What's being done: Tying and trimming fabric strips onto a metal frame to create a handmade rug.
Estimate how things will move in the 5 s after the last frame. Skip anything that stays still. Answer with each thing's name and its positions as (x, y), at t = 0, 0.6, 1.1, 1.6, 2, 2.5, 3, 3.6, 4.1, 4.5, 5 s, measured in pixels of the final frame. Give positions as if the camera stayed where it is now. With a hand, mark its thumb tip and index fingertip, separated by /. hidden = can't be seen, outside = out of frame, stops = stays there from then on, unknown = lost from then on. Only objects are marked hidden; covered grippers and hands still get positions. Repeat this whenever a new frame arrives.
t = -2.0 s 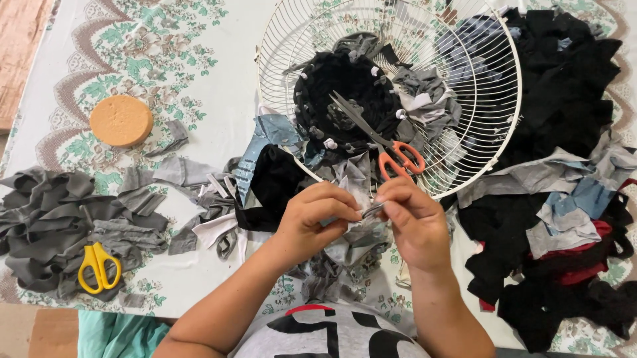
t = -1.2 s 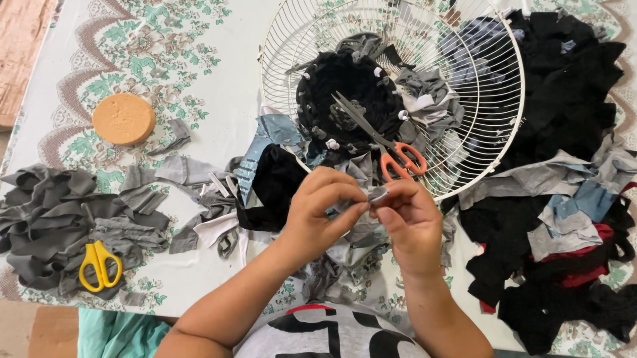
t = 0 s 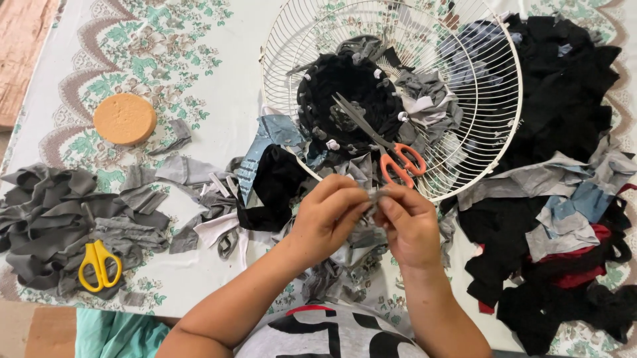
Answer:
long joined grey and blue fabric strip: (373, 198) (374, 199) (383, 183) (394, 183) (381, 177) (404, 156) (359, 190) (384, 176) (376, 174) (411, 167) (420, 162)
left hand: (366, 203)/(368, 200) (363, 196)/(367, 197) (360, 198)/(349, 167) (336, 199)/(338, 210) (334, 189)/(340, 195) (290, 173)/(284, 187) (364, 210)/(359, 204) (363, 215)/(346, 223) (343, 209)/(332, 233) (312, 192)/(307, 208) (358, 196)/(382, 213)
right hand: (384, 200)/(381, 198) (380, 206)/(379, 200) (439, 173)/(433, 170) (492, 158)/(477, 150) (432, 187)/(418, 185) (540, 154)/(545, 153) (375, 229)/(370, 228) (373, 241)/(369, 245) (400, 213)/(395, 208) (506, 164)/(510, 156) (420, 194)/(416, 193)

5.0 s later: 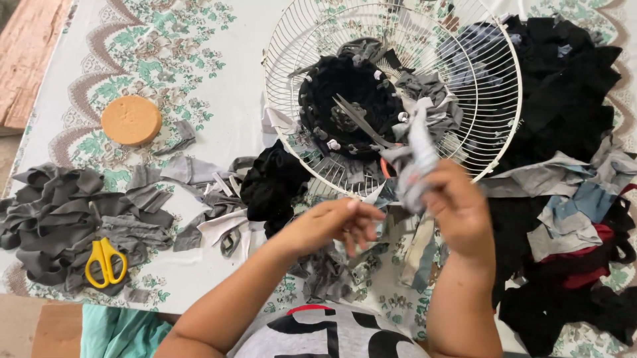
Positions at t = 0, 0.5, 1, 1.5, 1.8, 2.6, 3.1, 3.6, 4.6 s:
long joined grey and blue fabric strip: (416, 164) (332, 249) (370, 194) (371, 194) (371, 195) (375, 185) (372, 182) (363, 196) (387, 191)
left hand: (356, 199)/(381, 215) (233, 124)/(248, 107) (333, 178)/(340, 175) (359, 210)/(367, 189) (354, 209)/(356, 201) (362, 195)/(362, 181) (357, 197)/(362, 193) (355, 206)/(350, 200) (318, 216)/(326, 210)
right hand: (417, 196)/(413, 194) (377, 294)/(373, 297) (416, 170)/(417, 162) (389, 189)/(382, 184) (393, 193)/(387, 188) (379, 192)/(377, 187) (375, 194)/(372, 187) (363, 202)/(364, 198) (509, 163)/(495, 158)

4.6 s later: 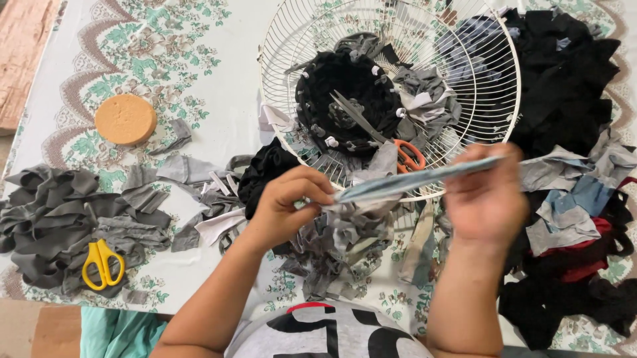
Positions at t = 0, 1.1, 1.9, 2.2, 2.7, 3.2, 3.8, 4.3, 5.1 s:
long joined grey and blue fabric strip: (388, 187) (365, 182) (376, 173) (414, 171) (379, 182) (387, 184) (397, 186) (406, 193) (378, 203)
left hand: (318, 212)/(327, 206) (358, 197)/(345, 170) (355, 176)/(350, 182) (327, 163)/(328, 172) (331, 170)/(328, 181) (334, 175)/(330, 184) (354, 167)/(355, 172) (362, 207)/(359, 202) (351, 197)/(362, 187)
right hand: (512, 159)/(497, 154) (364, 189)/(366, 184) (371, 200)/(392, 182) (528, 184)/(509, 191) (399, 194)/(408, 189) (418, 192)/(417, 189) (409, 185)/(403, 189) (455, 172)/(462, 186) (376, 214)/(392, 183)

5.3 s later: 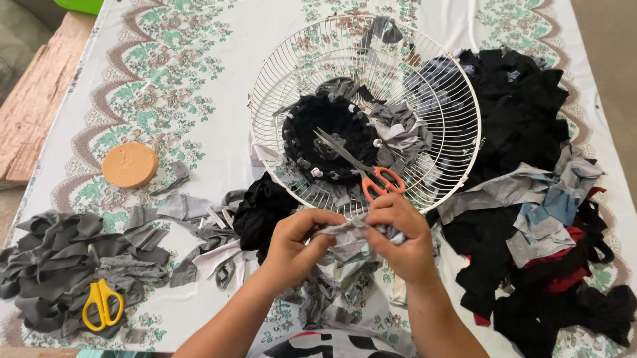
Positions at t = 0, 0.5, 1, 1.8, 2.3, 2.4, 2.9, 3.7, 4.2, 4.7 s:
long joined grey and blue fabric strip: (353, 236) (361, 235) (354, 229) (364, 237) (365, 246) (367, 254) (323, 186) (275, 221) (364, 199) (265, 199)
left hand: (333, 239)/(339, 224) (348, 237)/(354, 215) (336, 229)/(342, 217) (349, 227)/(350, 233) (359, 255)/(341, 255) (360, 259)/(336, 259) (167, 163)/(185, 188) (129, 192)/(160, 206) (336, 238)/(339, 221) (205, 188)/(186, 179)
right hand: (360, 230)/(365, 224) (369, 233)/(377, 230) (366, 235)/(367, 227) (375, 246)/(370, 221) (374, 253)/(381, 259) (382, 257)/(387, 267) (443, 207)/(446, 196) (348, 247)/(348, 245) (387, 230)/(390, 169) (400, 227)/(399, 215)

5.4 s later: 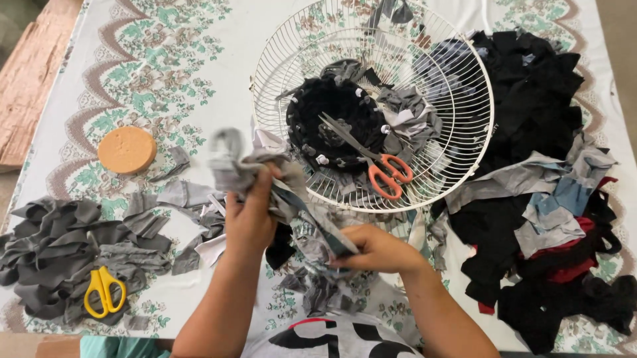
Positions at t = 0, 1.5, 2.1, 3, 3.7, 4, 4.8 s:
long joined grey and blue fabric strip: (274, 187) (313, 184) (388, 174) (331, 127) stops
wide grey fabric strip: hidden hidden (342, 227) (352, 227) (354, 218) (312, 239) (314, 228)
left hand: (268, 170)/(271, 163) (303, 178)/(303, 151) (303, 225)/(327, 213) (311, 220)/(304, 225) (316, 247)/(302, 250) (299, 212)/(289, 226) (286, 209)/(280, 215)
right hand: (334, 267)/(335, 261) (318, 224)/(320, 184) (379, 188)/(398, 187) (412, 204)/(401, 203) (395, 217)/(406, 213) (347, 256)/(334, 227) (347, 227)/(354, 209)

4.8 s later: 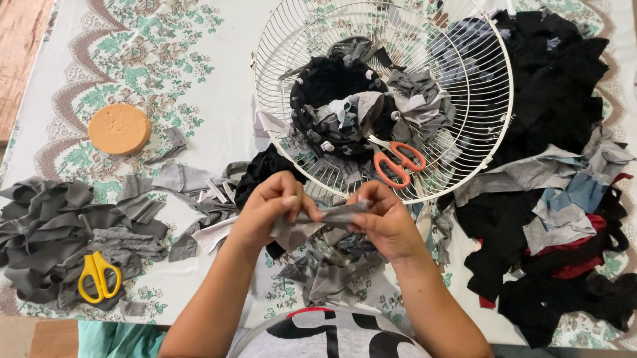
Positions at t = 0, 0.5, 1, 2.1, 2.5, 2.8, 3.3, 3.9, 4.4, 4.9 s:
orange-handled scissors: (383, 145) (383, 145) (403, 165) (380, 226) (382, 226) (383, 226) (387, 232) (398, 164) (389, 151) (391, 151)
wide grey fabric strip: (320, 219) (341, 217) (312, 202) (308, 207) (310, 209) (308, 209) (316, 209) (309, 215) (318, 220) hidden
left hand: (291, 199)/(285, 204) (343, 232)/(346, 218) (318, 201)/(310, 167) (322, 204)/(314, 171) (324, 206)/(317, 172) (321, 207)/(314, 172) (329, 215)/(324, 168) (291, 210)/(302, 180) (288, 212)/(299, 162) (330, 223)/(361, 196)
right hand: (354, 219)/(362, 200) (353, 225)/(354, 209) (414, 196)/(414, 164) (400, 264)/(380, 218) (397, 262)/(380, 219) (396, 261)/(382, 223) (397, 263)/(382, 226) (403, 199)/(404, 166) (400, 176)/(412, 162) (337, 232)/(338, 218)

